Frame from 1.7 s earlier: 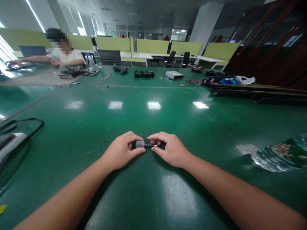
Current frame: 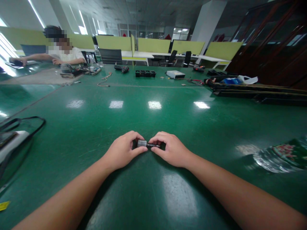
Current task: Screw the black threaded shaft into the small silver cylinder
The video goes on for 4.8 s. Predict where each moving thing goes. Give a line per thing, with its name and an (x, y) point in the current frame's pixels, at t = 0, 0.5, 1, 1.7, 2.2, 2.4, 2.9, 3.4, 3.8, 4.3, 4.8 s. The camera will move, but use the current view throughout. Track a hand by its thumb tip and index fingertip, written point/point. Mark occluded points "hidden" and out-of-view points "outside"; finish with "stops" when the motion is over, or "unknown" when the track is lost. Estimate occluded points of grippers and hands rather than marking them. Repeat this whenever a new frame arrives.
right hand: (153, 149)/(149, 146) (152, 149)/(151, 147) (155, 147)/(154, 146) (161, 143)/(159, 142) (157, 144)/(153, 140) (154, 146)/(150, 139) (155, 149)/(148, 142) (153, 149)/(149, 146) (152, 150)/(147, 146) (153, 149)/(149, 146) (154, 149)/(151, 146)

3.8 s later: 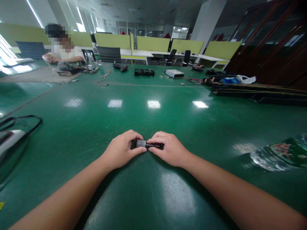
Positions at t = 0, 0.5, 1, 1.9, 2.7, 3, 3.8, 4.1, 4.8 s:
right hand: (150, 149)/(146, 145) (152, 148)/(148, 145) (153, 148)/(149, 145) (156, 144)/(154, 143) (157, 144)/(154, 142) (155, 146)/(148, 140) (154, 144)/(148, 140) (154, 145)/(147, 141) (150, 148)/(147, 143)

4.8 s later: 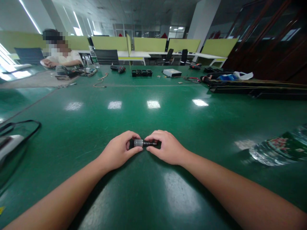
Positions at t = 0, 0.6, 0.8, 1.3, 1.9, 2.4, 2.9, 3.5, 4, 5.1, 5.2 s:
right hand: (148, 148)/(145, 143) (148, 148)/(145, 145) (148, 148)/(145, 145) (151, 147)/(148, 144) (158, 140)/(155, 139) (152, 146)/(145, 140) (151, 147)/(144, 141) (147, 147)/(144, 144) (149, 148)/(146, 146) (159, 140)/(156, 139) (158, 141)/(156, 140)

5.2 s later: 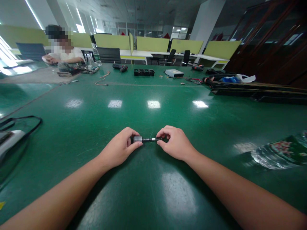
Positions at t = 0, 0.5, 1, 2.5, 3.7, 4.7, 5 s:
left hand: (142, 142)/(139, 139) (142, 147)/(141, 140) (143, 146)/(142, 140) (144, 148)/(141, 143) (141, 143)/(139, 138) (142, 148)/(140, 141) (143, 149)/(142, 142)
right hand: (160, 141)/(157, 139) (152, 146)/(147, 138) (152, 147)/(146, 139) (153, 148)/(149, 146) (160, 141)/(157, 139) (153, 147)/(148, 141) (153, 147)/(147, 143)

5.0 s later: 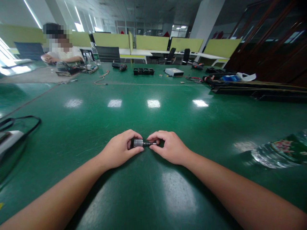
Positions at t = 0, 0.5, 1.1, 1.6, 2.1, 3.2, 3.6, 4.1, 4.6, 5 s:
right hand: (152, 147)/(147, 143) (149, 150)/(146, 146) (150, 148)/(146, 146) (153, 149)/(149, 146) (154, 145)/(152, 143) (156, 140)/(152, 133) (154, 140)/(153, 134) (154, 144)/(147, 139) (151, 147)/(146, 139) (150, 147)/(145, 139)

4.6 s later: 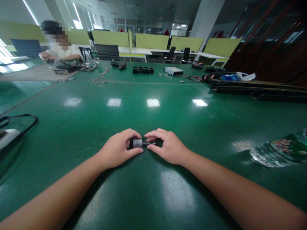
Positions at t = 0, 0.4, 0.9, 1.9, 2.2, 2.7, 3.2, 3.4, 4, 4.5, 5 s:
small silver cylinder: (138, 144) (138, 143) (138, 143) (138, 142) (135, 137) (137, 140) stops
left hand: (143, 150)/(141, 141) (142, 146)/(141, 142) (143, 148)/(141, 142) (142, 146)/(140, 141) (140, 141)/(139, 137) (141, 144)/(140, 139) (142, 147)/(141, 140) (142, 148)/(140, 141) (143, 145)/(141, 143) stops
right hand: (150, 147)/(145, 138) (149, 146)/(144, 138) (149, 147)/(144, 144) (152, 145)/(150, 143) (156, 139)/(154, 138) (153, 144)/(146, 136) (152, 146)/(145, 138) (151, 146)/(145, 141) (149, 146)/(145, 144) (151, 146)/(147, 145) (154, 144)/(151, 142)

